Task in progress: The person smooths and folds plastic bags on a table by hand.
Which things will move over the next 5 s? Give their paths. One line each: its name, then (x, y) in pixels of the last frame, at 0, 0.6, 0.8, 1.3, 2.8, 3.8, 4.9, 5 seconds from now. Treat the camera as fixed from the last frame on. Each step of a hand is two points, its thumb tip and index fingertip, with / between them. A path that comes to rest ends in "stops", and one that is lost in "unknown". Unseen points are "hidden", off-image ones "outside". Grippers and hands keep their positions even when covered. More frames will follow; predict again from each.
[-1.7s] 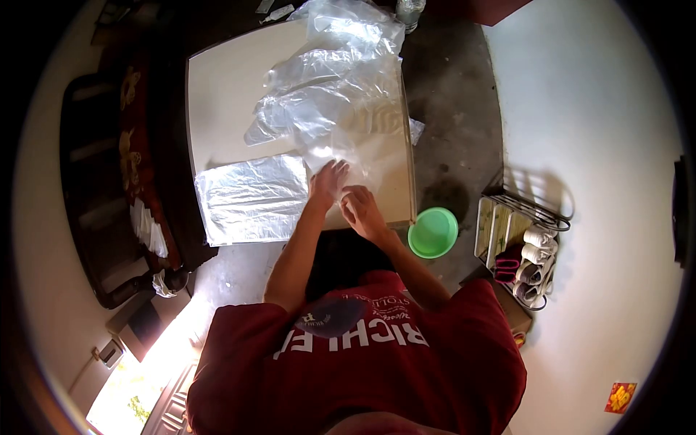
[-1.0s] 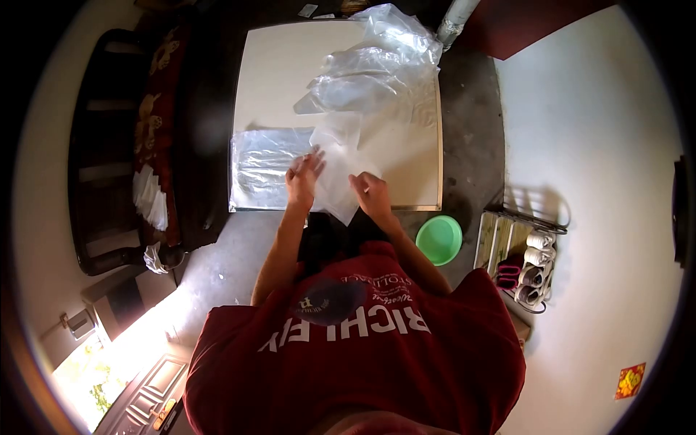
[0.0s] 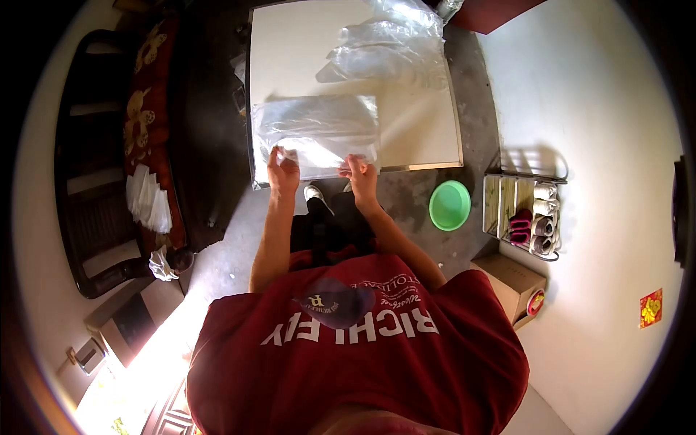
clear plastic bag: (323, 144) (318, 164) (316, 162) (315, 108) (316, 143) (316, 136) stops
left hand: (274, 149)/(278, 148) (258, 170)/(262, 170) (254, 159)/(261, 158) (236, 109)/(242, 106) (255, 177)/(256, 180) (277, 139)/(265, 124) (281, 154)/(265, 141) (292, 159)/(278, 142)
right hand: (351, 155)/(343, 162) (374, 170)/(367, 172) (374, 154)/(370, 155) (396, 106)/(387, 107) (375, 173)/(377, 180) (345, 145)/(352, 127) (350, 161)/(359, 141) (355, 164)/(364, 146)

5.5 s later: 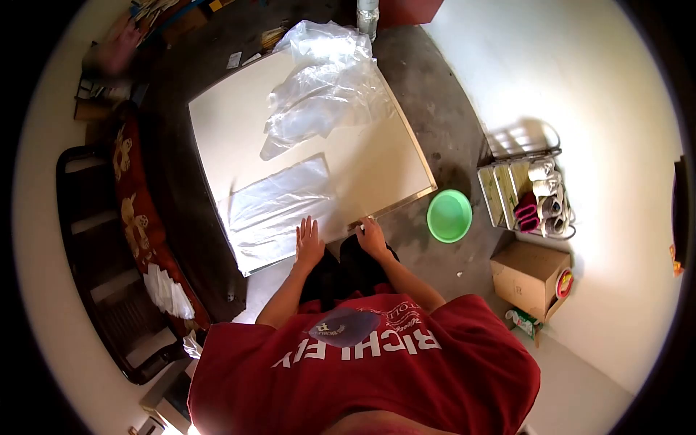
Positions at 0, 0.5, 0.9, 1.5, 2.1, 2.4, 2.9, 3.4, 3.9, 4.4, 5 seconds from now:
clear plastic bag: (372, 107) (372, 107) (371, 111) (355, 116) (360, 151) (334, 171) (317, 210) (286, 231) (282, 230) (289, 221) (271, 219)
left hand: (321, 242)/(314, 222) (352, 181)/(344, 172) (359, 181)/(352, 175) (349, 155)/(360, 160) (351, 152)/(355, 160) (324, 185)/(329, 192) (277, 225)/(283, 225) (255, 227)/(264, 226) (238, 254)/(247, 251) (242, 252)/(246, 250) (218, 252)/(223, 246)
right hand: (357, 229)/(360, 220) (365, 167)/(364, 165) (364, 145)/(358, 132) (372, 151)/(370, 136) (372, 180)/(367, 190) (350, 186)/(337, 195) (320, 229)/(315, 230) (321, 230)/(318, 234) (333, 222)/(328, 230) (338, 225)/(338, 227) (334, 215)/(331, 212)

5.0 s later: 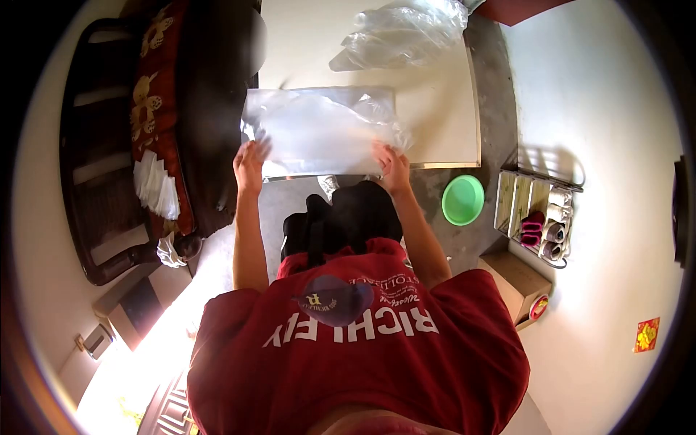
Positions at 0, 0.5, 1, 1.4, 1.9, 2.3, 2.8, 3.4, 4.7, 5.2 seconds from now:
left hand: (251, 143)/(258, 140) (265, 162)/(268, 163) (264, 164)/(262, 165) (319, 137)/(316, 117) (288, 113)/(266, 100) (304, 139)/(288, 124) (283, 148)/(265, 136) (300, 168)/(287, 148) outside/(551, 399) (302, 192)/(307, 192)
right hand: (388, 149)/(384, 146) (379, 162)/(375, 168) (379, 169)/(384, 178) (351, 141)/(355, 129) (361, 117)/(363, 100) (346, 140)/(349, 119) (376, 149)/(383, 130) (372, 162)/(374, 146) (401, 149)/(402, 152) (381, 166)/(390, 165)

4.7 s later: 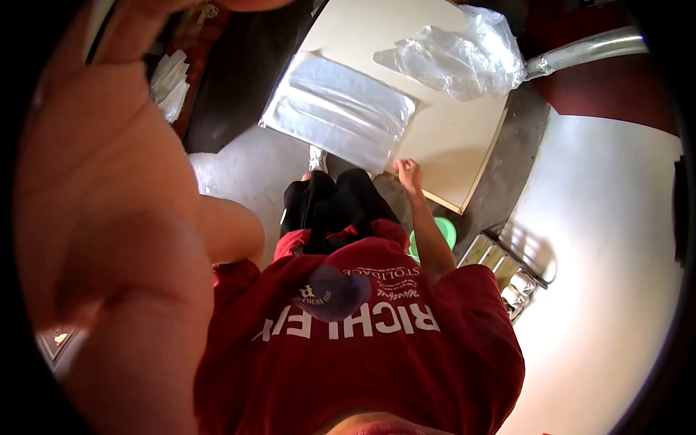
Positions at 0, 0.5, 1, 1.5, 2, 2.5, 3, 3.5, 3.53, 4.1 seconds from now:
stack of flattened plastic bags: (340, 110) (340, 110) (340, 110) (342, 109) (346, 115) (345, 117) (341, 115) (347, 100) (347, 99) (350, 96)
left hand: (219, 429)/(314, 415) (289, 149)/(293, 152) (293, 161)/(296, 164) (319, 142)/(329, 151) (301, 129)/(302, 132) (276, 129)/(278, 134) (264, 118)/(266, 124) (284, 72)/(286, 80) (286, 71)/(288, 79) (312, 74)/(310, 73)
right hand: (398, 160)/(397, 163) (372, 167)/(381, 171) (373, 154)/(378, 160) (368, 168)/(372, 163) (379, 167)/(383, 165) (383, 171)/(386, 172) (395, 164)/(391, 170) (411, 122)/(407, 127) (412, 121)/(407, 125) (394, 108)/(397, 114)

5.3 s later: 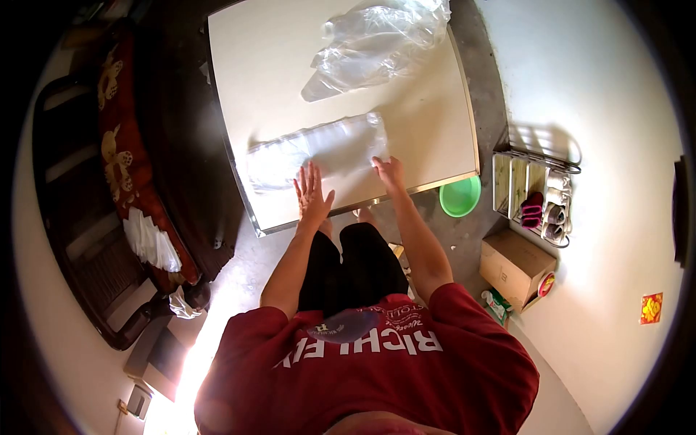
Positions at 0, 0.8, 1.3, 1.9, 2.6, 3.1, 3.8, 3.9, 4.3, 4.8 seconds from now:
stack of flattened plastic bags: (318, 153) (285, 159) (286, 158) (279, 166) (281, 162) (278, 175) (241, 261) (228, 271) (196, 287) (162, 269)
left hand: (330, 191)/(315, 165) (285, 202)/(287, 200) (279, 185)/(283, 186) (264, 194)/(271, 200) (287, 186)/(291, 193) (286, 207)/(304, 204) (246, 267)/(246, 254) (235, 276)/(235, 266) (207, 296)/(208, 292) (173, 285)/(176, 281)
right hand: (373, 160)/(382, 164) (288, 192)/(291, 179) (305, 192)/(300, 175) (308, 193)/(302, 181) (308, 183)/(316, 169) (301, 193)/(303, 192) (253, 270)/(252, 258) (240, 281)/(239, 269) (201, 282)/(200, 277) (153, 253)/(149, 248)

